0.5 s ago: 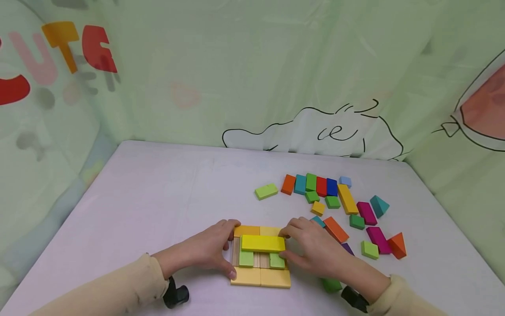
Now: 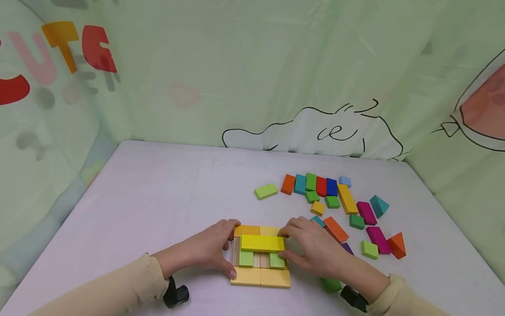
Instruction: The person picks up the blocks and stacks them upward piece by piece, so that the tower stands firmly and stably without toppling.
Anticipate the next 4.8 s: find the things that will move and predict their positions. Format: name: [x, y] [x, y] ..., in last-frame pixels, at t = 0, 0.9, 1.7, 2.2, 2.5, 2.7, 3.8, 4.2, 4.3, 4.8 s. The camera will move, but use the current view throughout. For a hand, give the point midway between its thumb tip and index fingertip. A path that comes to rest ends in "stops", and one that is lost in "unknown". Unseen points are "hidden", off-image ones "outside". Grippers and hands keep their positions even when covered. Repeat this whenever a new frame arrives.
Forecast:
right hand: [290, 247] [289, 247] [298, 262] [296, 261] [296, 262] [296, 262] [289, 256] [286, 254] stops

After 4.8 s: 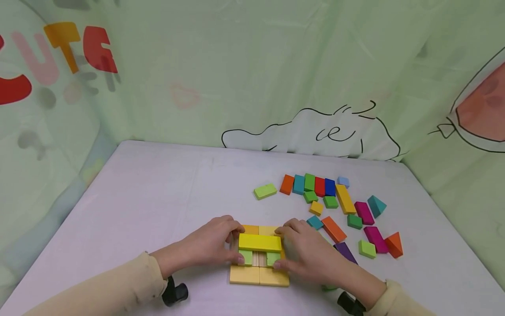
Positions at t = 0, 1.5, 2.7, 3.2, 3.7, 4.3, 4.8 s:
long orange-yellow block: [346, 199] [346, 199] hidden [344, 196] [346, 197] [290, 231] [261, 258]
right hand: [285, 249] [290, 242] [321, 189] [351, 200] [367, 212] [316, 236] [288, 262]

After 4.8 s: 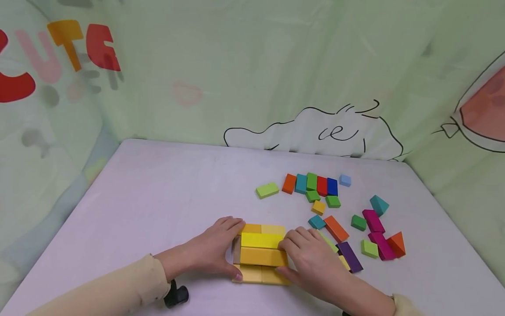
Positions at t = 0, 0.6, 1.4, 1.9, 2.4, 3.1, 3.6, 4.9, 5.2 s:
light green rectangular block: [267, 190] [267, 190] [267, 190] [267, 190] [267, 190] [267, 190] [267, 190] [268, 222] [259, 243]
right hand: [290, 261] [290, 260] [267, 250] [267, 250] [285, 250] [287, 251] [303, 204] [281, 223] [272, 245]

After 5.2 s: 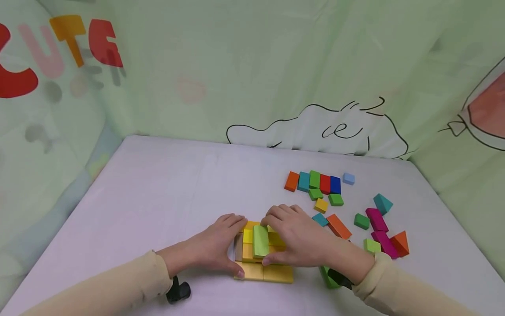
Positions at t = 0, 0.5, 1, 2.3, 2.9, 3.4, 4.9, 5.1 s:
light green rectangular block: hidden hidden hidden [317, 235] [279, 243] [277, 242] [278, 248] [278, 248]
red-orange rectangular block: [292, 181] [292, 181] [292, 181] [292, 181] [292, 181] [292, 181] [288, 188] [285, 197]
right hand: [274, 243] [274, 243] [284, 226] [328, 238] [291, 245] [289, 245] [303, 187] [301, 197]

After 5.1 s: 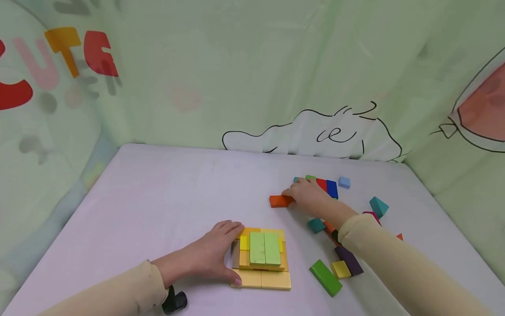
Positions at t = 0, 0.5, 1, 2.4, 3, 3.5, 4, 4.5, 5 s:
red-orange rectangular block: [281, 201] [283, 205] [269, 234] [263, 238] stops
teal rectangular block: [297, 180] [297, 180] [297, 180] [297, 180] [299, 185] [287, 190] [288, 192] [284, 194] [270, 252]
right hand: [298, 201] [302, 208] [292, 237] [287, 231] [307, 191] [304, 198] [307, 196] [305, 201] [295, 254]

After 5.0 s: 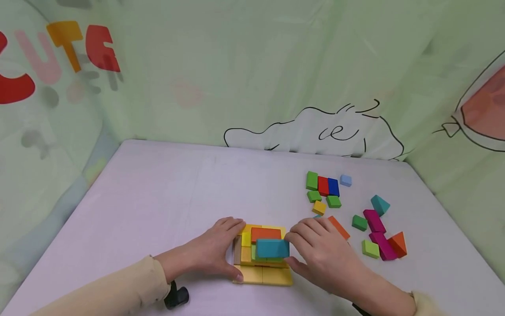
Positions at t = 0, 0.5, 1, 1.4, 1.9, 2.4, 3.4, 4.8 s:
right hand: [296, 252] [291, 256] [290, 257] [290, 257] [276, 244] [268, 244] [279, 244] [284, 245]

